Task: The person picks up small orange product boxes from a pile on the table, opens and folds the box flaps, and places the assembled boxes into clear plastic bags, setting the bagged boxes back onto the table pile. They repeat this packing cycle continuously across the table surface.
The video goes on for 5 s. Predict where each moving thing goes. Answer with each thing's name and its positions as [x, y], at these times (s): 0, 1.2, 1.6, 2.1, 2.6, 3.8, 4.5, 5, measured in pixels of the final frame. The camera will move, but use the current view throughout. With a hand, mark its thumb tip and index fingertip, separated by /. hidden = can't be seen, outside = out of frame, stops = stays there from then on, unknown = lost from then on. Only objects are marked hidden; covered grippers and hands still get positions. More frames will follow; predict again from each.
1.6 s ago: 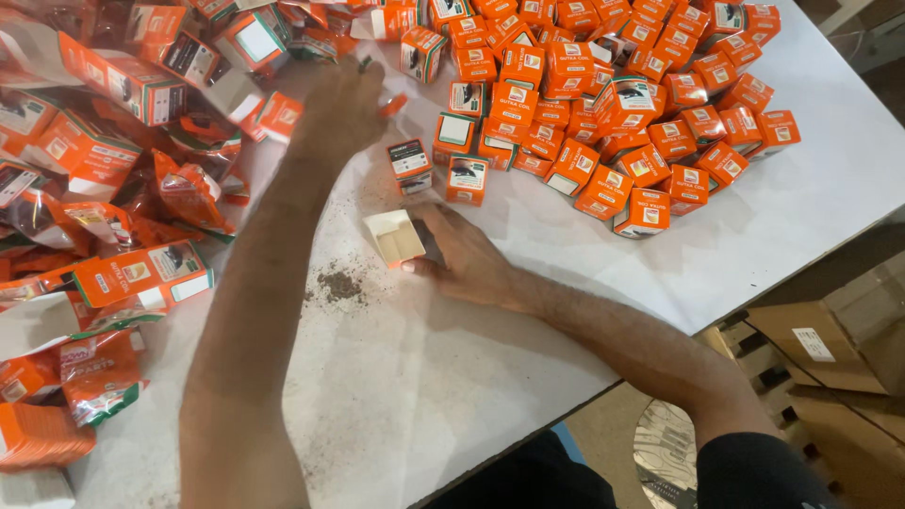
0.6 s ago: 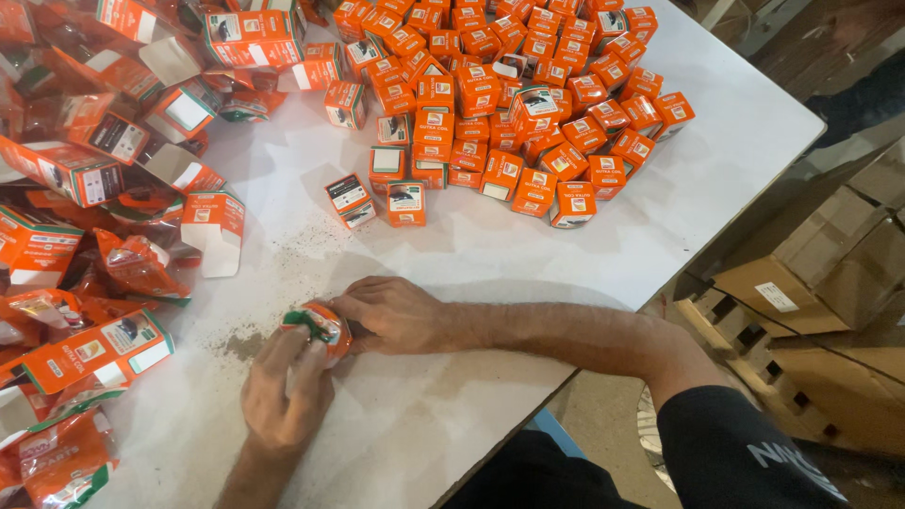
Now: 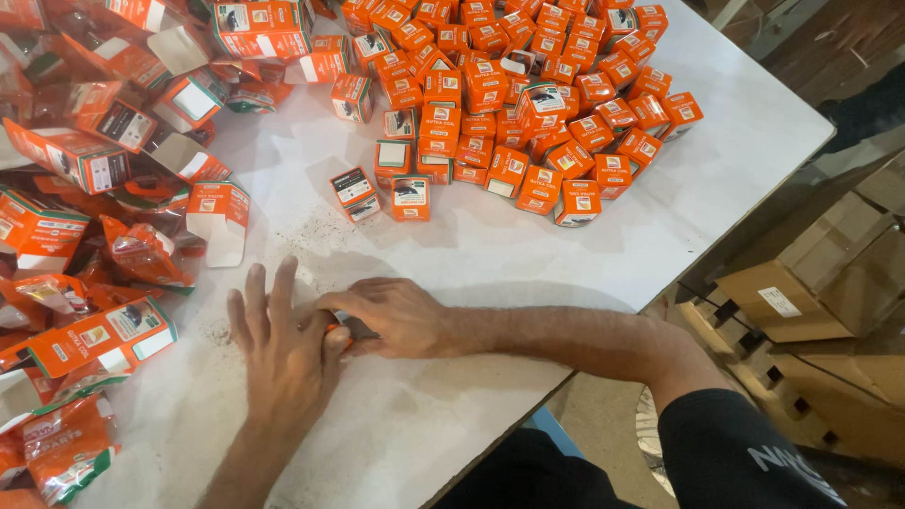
small orange product box: [344, 331] [315, 328] [335, 333] [340, 324] [340, 326] [392, 175] stops
small orange product box: [218, 221] [218, 221] [218, 221] [218, 221] [218, 221] [329, 263] [341, 296] [330, 298]
orange and green plastic parts pouch: hidden hidden hidden hidden hidden [156, 236] [332, 303] [329, 303]
left hand: [342, 329]/[325, 309] [313, 334]/[311, 321] [333, 349]/[322, 321] [331, 345]/[327, 331] [334, 351]/[334, 333] [185, 243]/[122, 210] [329, 321]/[316, 300] [322, 296]/[306, 284]
right hand: [346, 359]/[324, 302] [356, 347]/[328, 323] [352, 345]/[340, 309] [356, 347]/[333, 307] [362, 345]/[333, 300] [343, 294]/[333, 231] [354, 328]/[329, 281] [353, 324]/[334, 264]

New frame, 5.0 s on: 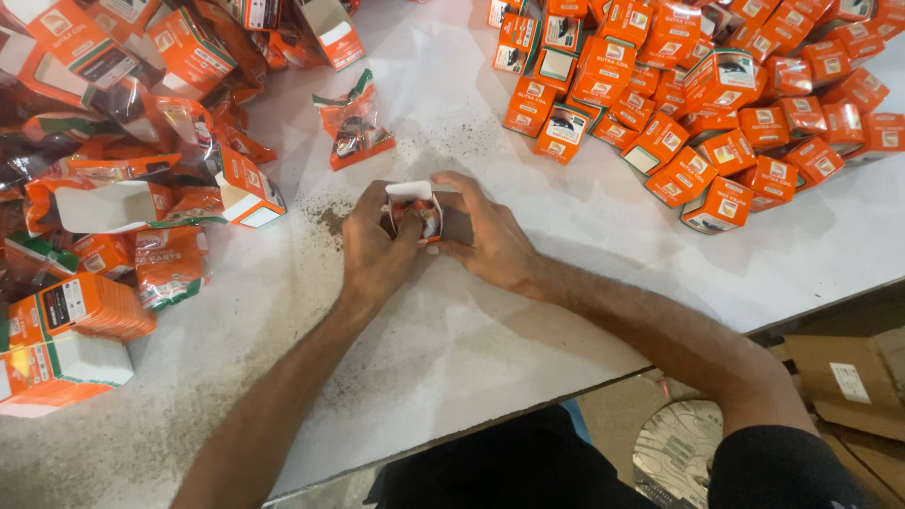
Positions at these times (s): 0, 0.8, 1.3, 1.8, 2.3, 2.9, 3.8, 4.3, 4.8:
small orange product box: [420, 215] [427, 220] [425, 222] [418, 218] [565, 31] stops
small orange product box: [249, 188] [249, 188] [249, 188] [249, 188] [414, 212] [428, 209] [426, 207] [411, 208] [420, 217]
orange and green plastic parts pouch: [355, 124] [355, 124] [355, 124] [355, 124] [355, 124] [351, 149] [420, 210] [411, 214] hidden
left hand: [412, 210]/[400, 193] [416, 230]/[417, 199] [416, 245]/[419, 226] [408, 259]/[418, 232] [398, 229]/[392, 195] [358, 182]/[347, 151] [411, 206]/[396, 188] [389, 203]/[410, 196] [415, 226]/[411, 189]
right hand: [433, 248]/[435, 183] [432, 242]/[438, 207] [433, 243]/[429, 208] [434, 245]/[428, 228] [423, 253]/[427, 172] [436, 243]/[429, 191] [429, 245]/[424, 185] [428, 239]/[417, 203] [430, 240]/[431, 202]

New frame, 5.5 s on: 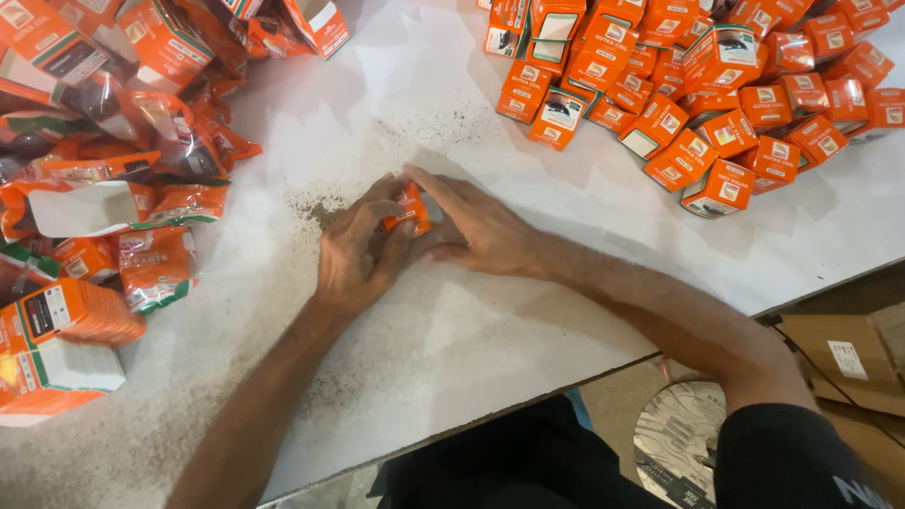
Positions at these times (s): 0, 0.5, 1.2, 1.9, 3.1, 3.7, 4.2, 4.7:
small orange product box: [413, 209] [421, 220] [555, 34] [558, 23] stops
small orange product box: [318, 24] [318, 24] [328, 11] [438, 154] [412, 204] [396, 205] [398, 204] [412, 211]
orange and green plastic parts pouch: hidden hidden outside outside [398, 209] [397, 206] hidden hidden
left hand: [410, 223]/[397, 209] [416, 247]/[411, 230] [346, 63]/outside outside [402, 209]/[401, 194] [392, 199]/[385, 200] [391, 199]/[389, 201] [408, 229]/[403, 214]
right hand: [424, 251]/[414, 161] [426, 236]/[418, 198] [477, 130]/[504, 64] [438, 196]/[445, 125] [421, 240]/[410, 185] [421, 237]/[411, 179] [424, 237]/[412, 202] [422, 231]/[427, 192]

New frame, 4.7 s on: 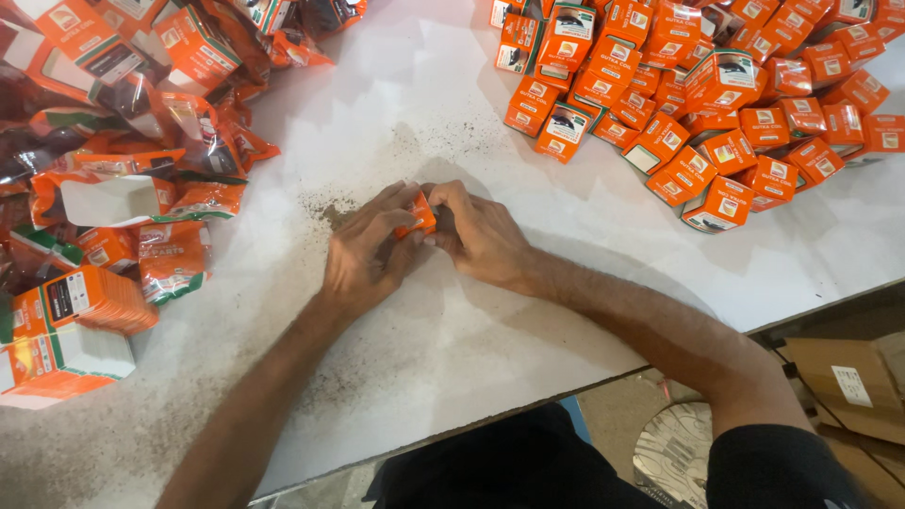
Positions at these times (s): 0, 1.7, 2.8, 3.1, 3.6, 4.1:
small orange product box: [420, 216] [582, 10] stops
small orange product box: hidden outside [430, 193] [443, 214] [411, 197] [420, 196]
orange and green plastic parts pouch: [296, 49] [296, 49] [369, 186] [424, 217] [416, 213] [418, 208]
left hand: [416, 235]/[411, 219] [409, 4]/outside [366, 191]/[367, 163] [416, 234]/[407, 199] [423, 209]/[399, 179] [410, 197]/[396, 176]
right hand: [429, 238]/[435, 200] [453, 181]/[470, 122] [430, 234]/[436, 173] [421, 241]/[422, 192] [424, 240]/[425, 190] [430, 243]/[427, 181]

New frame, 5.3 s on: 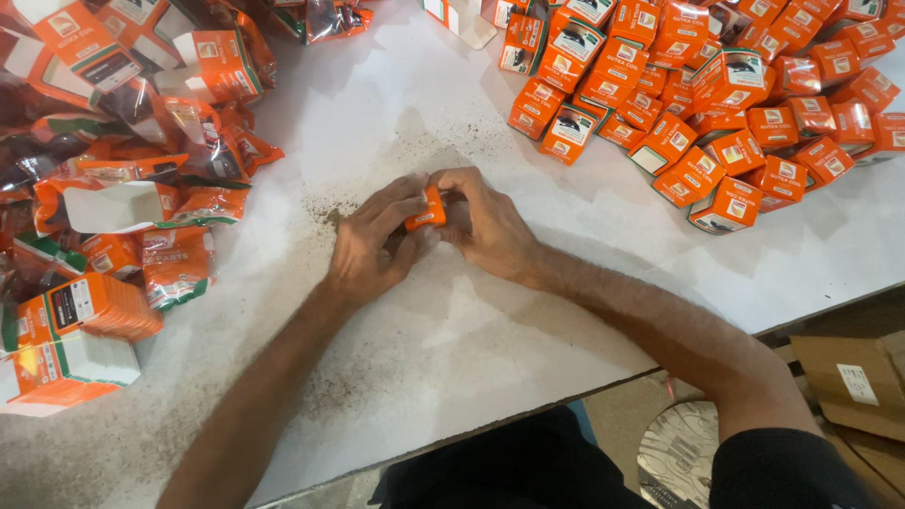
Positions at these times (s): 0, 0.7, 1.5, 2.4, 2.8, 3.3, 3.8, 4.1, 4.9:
small orange product box: [428, 209] [580, 22] [587, 5] stops
small orange product box: [458, 16] [458, 16] [441, 165] [440, 207] [419, 189] [409, 190] [400, 190] [401, 188] [422, 198]
orange and green plastic parts pouch: [335, 21] [335, 21] outside [403, 206] [408, 188] [408, 195] [400, 196] [403, 202] hidden
left hand: [426, 228]/[422, 198] [430, 83]/[447, 36] [369, 35]/outside [387, 222]/[388, 218] [422, 227]/[410, 200] [397, 186]/[378, 161] [401, 185]/[396, 176] [380, 179]/[403, 180] [412, 219]/[413, 193]
right hand: [434, 232]/[441, 186] [505, 127]/[536, 78] [445, 200]/[446, 122] [419, 218]/[408, 171] [419, 227]/[405, 165] [422, 226]/[412, 157] [423, 239]/[416, 170] [442, 223]/[414, 176] [428, 219]/[430, 173]

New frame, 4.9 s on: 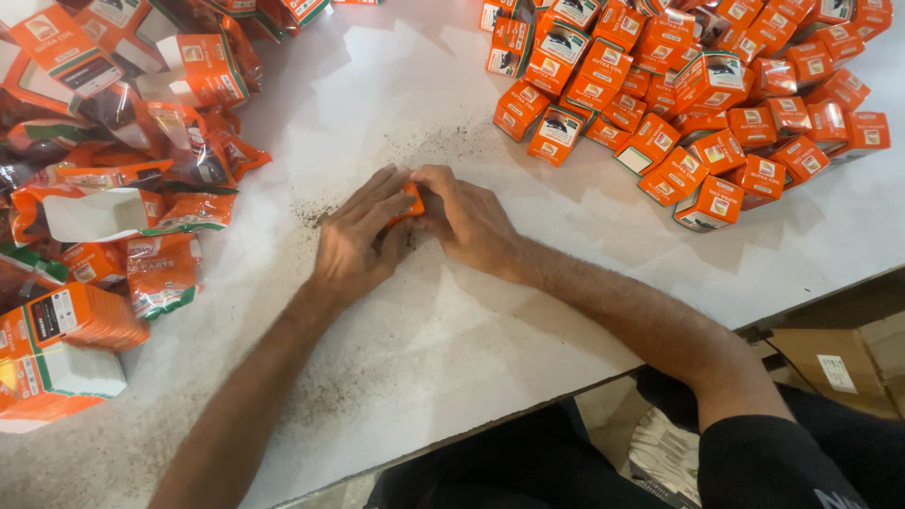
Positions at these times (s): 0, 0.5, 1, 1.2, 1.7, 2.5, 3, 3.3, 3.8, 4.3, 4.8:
left hand: [402, 222]/[403, 196] [387, 233]/[400, 214] [397, 225]/[398, 202] [398, 225]/[402, 196] [404, 222]/[402, 190] [401, 224]/[398, 181] [400, 232]/[399, 190] [413, 217]/[404, 183] [406, 225]/[401, 184] [406, 227]/[403, 191] [394, 230]/[398, 184]
right hand: [418, 221]/[419, 176] [413, 225]/[403, 172] stops

